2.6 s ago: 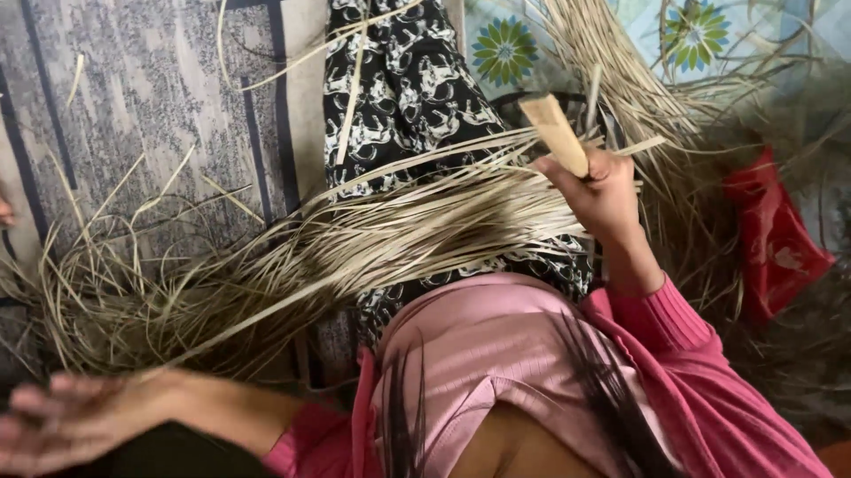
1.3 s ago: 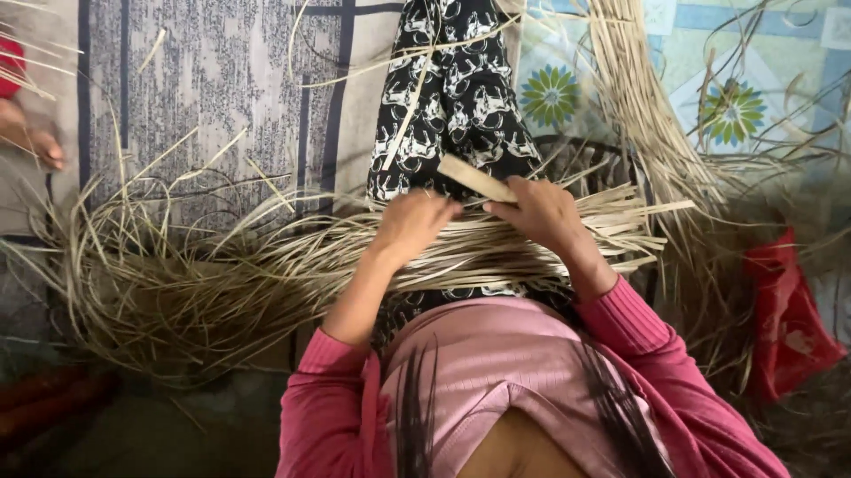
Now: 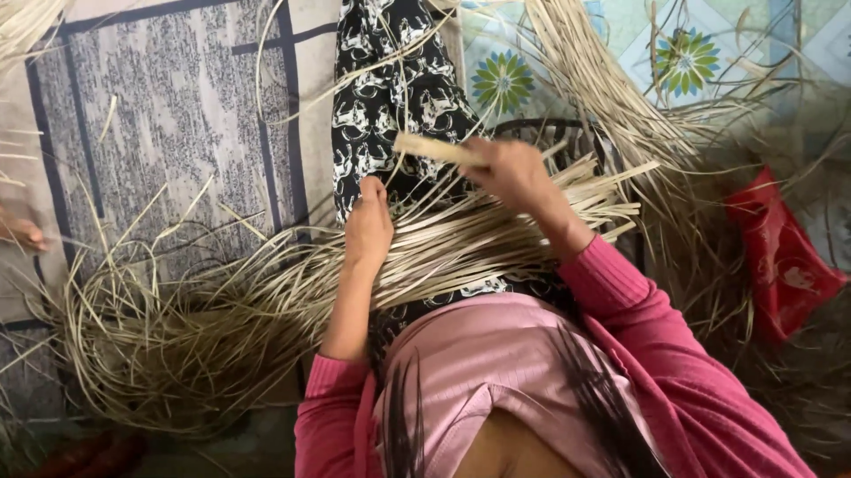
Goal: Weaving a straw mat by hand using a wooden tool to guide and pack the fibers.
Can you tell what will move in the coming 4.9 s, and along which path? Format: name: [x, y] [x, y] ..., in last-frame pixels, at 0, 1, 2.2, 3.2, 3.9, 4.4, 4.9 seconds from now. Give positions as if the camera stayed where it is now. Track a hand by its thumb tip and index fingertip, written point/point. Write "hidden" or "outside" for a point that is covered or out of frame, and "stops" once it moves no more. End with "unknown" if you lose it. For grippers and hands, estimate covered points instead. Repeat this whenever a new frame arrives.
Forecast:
flat wooden tool: [444, 151] [478, 124] [433, 115] outside [457, 148] [483, 152] [508, 156]
pale straw strip: [432, 195] [445, 178] [468, 156] [312, 131] [376, 203] [221, 182] [152, 248]
left hand: [382, 197]/[384, 192] [383, 196]/[384, 189] [410, 186]/[411, 171] [311, 182]/[317, 182] [470, 213]/[472, 203] [228, 224]/[227, 221] outside
right hand: [468, 170]/[467, 149] [496, 161]/[511, 150] [440, 164]/[448, 185] outside/[808, 194] [486, 174]/[494, 221] outside [502, 203]/[519, 235]

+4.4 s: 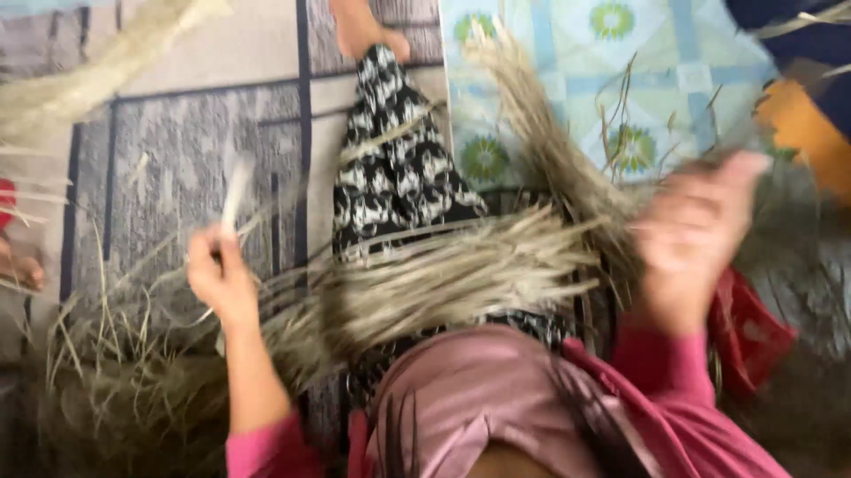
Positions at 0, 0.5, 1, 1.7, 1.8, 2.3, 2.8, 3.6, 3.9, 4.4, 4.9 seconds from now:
flat wooden tool: [453, 172] [473, 176] [452, 181] [467, 162] [473, 155] [466, 174] [454, 172] [430, 194] [432, 194] [422, 201] [447, 187]
pale straw strip: [234, 199] [165, 250] hidden hidden hidden hidden hidden hidden hidden hidden hidden
pale straw strip: hidden hidden hidden [452, 208] [455, 205] [438, 174] [465, 192] [467, 215] [467, 213] [462, 211] [458, 226]
left hand: [234, 236]/[234, 233] [22, 238]/[33, 228] [235, 103]/[232, 92] [432, 224]/[436, 219] [433, 224]/[436, 226] [404, 179]/[419, 182] [441, 207]/[441, 209] [445, 245]/[452, 252] [443, 250]/[450, 256] [443, 247]/[451, 257] [437, 242]/[438, 253]
right hand: [738, 156]/[731, 199] [470, 214]/[485, 241] [451, 220]/[467, 242] [480, 185]/[474, 218] [485, 178]/[479, 211] [466, 206]/[460, 227] [456, 209]/[451, 229] [450, 238]/[449, 255] [448, 237]/[443, 249] [450, 231]/[449, 257] [473, 209]/[486, 243]

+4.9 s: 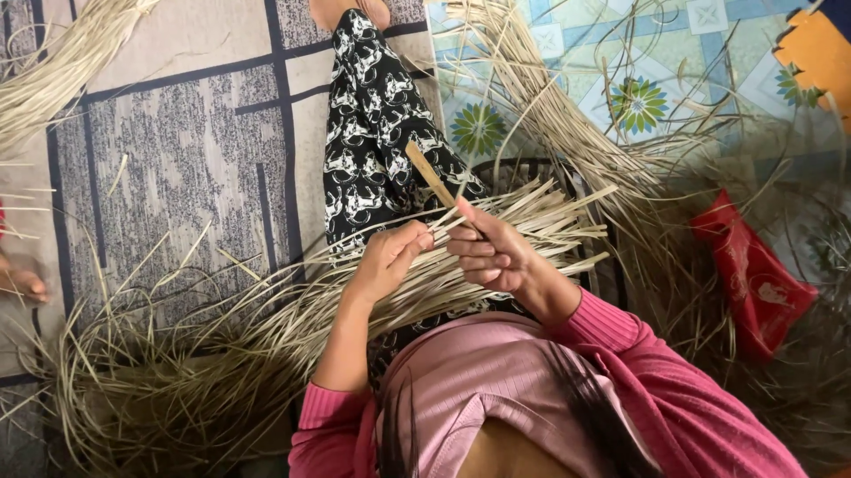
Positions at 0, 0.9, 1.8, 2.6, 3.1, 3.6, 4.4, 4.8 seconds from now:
flat wooden tool: [432, 178] [454, 166] [512, 110] [415, 170] [535, 77] [475, 105] [397, 141] [371, 166]
pale straw strip: [447, 219] [431, 135] [454, 197] [447, 174] [482, 157] [285, 36] [379, 141] [410, 176]
left hand: [426, 237]/[428, 249] [414, 187]/[427, 197] [376, 234]/[384, 246] [433, 216]/[438, 232] [394, 212]/[402, 217] [291, 105]/[305, 91] [388, 193]/[394, 172] [379, 205]/[386, 208]
right hand: [461, 199]/[478, 235] [492, 160]/[470, 195] [532, 124]/[534, 170] [445, 195]/[444, 224] [554, 90]/[551, 132] [534, 18]/[515, 9] [402, 156]/[402, 184] [385, 201]/[390, 215]

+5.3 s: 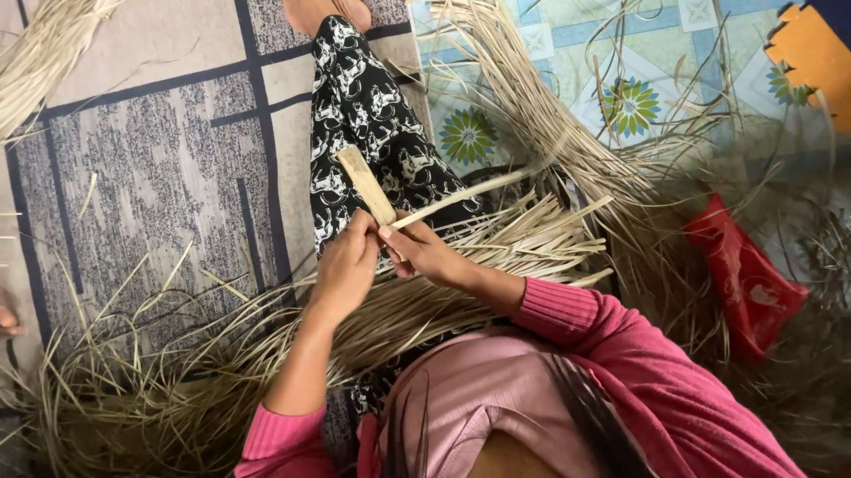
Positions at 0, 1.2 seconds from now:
flat wooden tool: [368, 189] [584, 50]
pale straw strip: [452, 200] [480, 156]
left hand: [371, 237]/[380, 233] [364, 213]/[367, 220]
right hand: [384, 224]/[384, 236] [599, 77]/[593, 115]

